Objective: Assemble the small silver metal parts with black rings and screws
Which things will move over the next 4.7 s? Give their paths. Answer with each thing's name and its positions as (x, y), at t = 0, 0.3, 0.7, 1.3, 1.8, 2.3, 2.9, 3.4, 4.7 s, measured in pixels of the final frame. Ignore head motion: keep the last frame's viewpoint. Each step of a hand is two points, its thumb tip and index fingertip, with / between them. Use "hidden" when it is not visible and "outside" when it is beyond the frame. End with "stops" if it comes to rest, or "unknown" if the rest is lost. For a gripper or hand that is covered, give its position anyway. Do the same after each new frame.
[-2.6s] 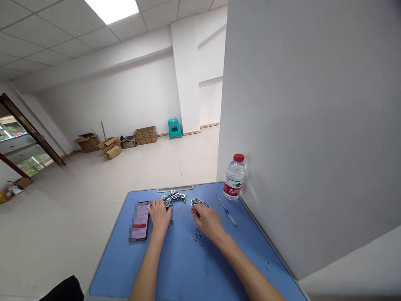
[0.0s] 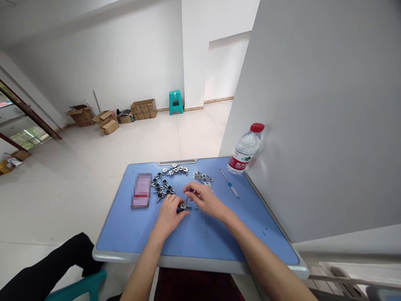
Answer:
right hand: (187, 192)/(185, 196) (186, 195)/(178, 194) (182, 195)/(176, 192) (184, 196)/(175, 197) (185, 193)/(175, 188) (186, 193)/(178, 186) stops

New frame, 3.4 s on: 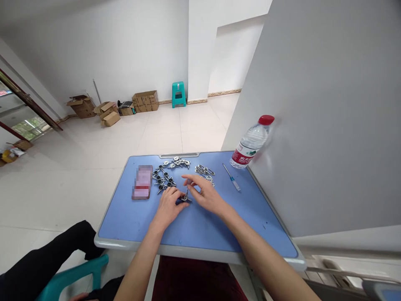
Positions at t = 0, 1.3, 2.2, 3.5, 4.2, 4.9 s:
right hand: (188, 186)/(180, 178) (189, 186)/(181, 179) (182, 193)/(173, 190) (184, 187)/(174, 181) stops

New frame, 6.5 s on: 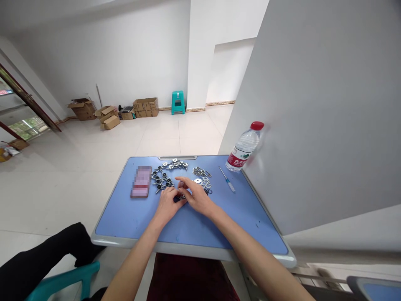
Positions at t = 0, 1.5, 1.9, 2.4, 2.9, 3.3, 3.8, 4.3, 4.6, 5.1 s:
right hand: (182, 188)/(173, 180) (182, 187)/(173, 180) (192, 188)/(185, 188) (189, 195)/(186, 198) (190, 194)/(187, 198) (202, 192)/(201, 197) (200, 192)/(198, 197) (201, 190)/(199, 195) (200, 191)/(199, 196) (188, 193)/(185, 195)

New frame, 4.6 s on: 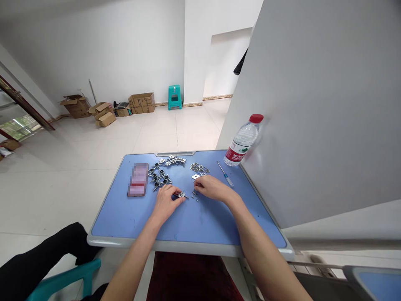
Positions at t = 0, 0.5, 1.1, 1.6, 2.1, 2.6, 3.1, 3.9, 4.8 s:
silver cover plate: hidden hidden hidden hidden hidden (181, 194) (181, 194) (181, 193) (174, 184)
left hand: (183, 197)/(182, 196) (183, 198)/(182, 197) (181, 196)/(180, 198) (183, 197)/(183, 196) (182, 195)/(183, 196) (182, 195)/(182, 189) (182, 197)/(182, 195) (182, 198)/(182, 194) (173, 185)/(174, 183)
right hand: (198, 188)/(197, 192) (186, 190)/(183, 192) (183, 192)/(181, 195) (198, 190)/(196, 195) (189, 192)/(184, 192) (195, 184)/(191, 186) (208, 178)/(204, 180) (189, 188)/(184, 192) (179, 188)/(178, 188)

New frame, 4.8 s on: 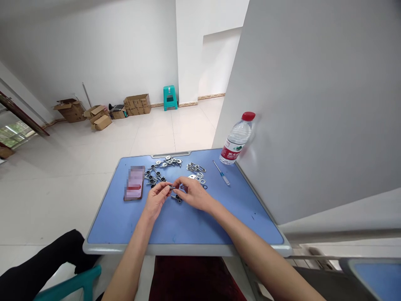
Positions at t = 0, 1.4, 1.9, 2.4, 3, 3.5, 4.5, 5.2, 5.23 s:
silver and black metal fitting: (177, 198) (177, 198) (177, 198) (177, 198) (177, 198) (177, 197) (168, 172) stops
silver cover plate: (170, 186) (173, 189) (165, 186) (170, 190) (160, 183) hidden hidden hidden hidden
left hand: (170, 187)/(170, 185) (173, 189)/(170, 188) (166, 183)/(165, 184) (170, 185)/(170, 188) (162, 182)/(161, 184) (178, 197)/(179, 191) (170, 174)/(170, 172) (156, 166)/(162, 161) (156, 165)/(162, 161)
right hand: (175, 190)/(174, 190) (177, 187)/(174, 190) (204, 185)/(201, 188) (177, 191)/(178, 191) (197, 169)/(195, 171) (193, 169)/(193, 171) stops

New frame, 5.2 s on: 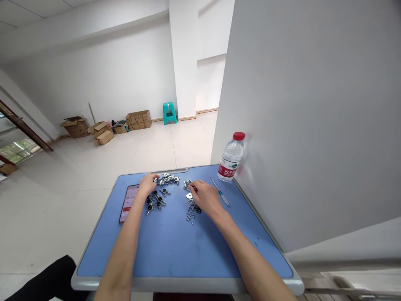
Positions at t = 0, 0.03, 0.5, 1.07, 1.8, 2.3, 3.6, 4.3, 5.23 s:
silver and black metal fitting: (156, 179) (156, 179) (153, 178) (171, 216) (174, 218) stops
small metal hex key: (190, 185) (190, 185) (196, 181) (181, 196) (178, 208) (178, 212) stops
left hand: (154, 184)/(160, 178) (154, 184)/(160, 179) (157, 181)/(159, 177) (171, 222)/(178, 211) (176, 219)/(178, 218) stops
right hand: (191, 186)/(190, 191) (191, 186)/(190, 191) (197, 181)/(191, 178) (181, 189)/(178, 196) (177, 198)/(176, 200) (177, 200)/(176, 203) (176, 205)/(171, 206) (175, 204)/(166, 202) (177, 203)/(167, 194)

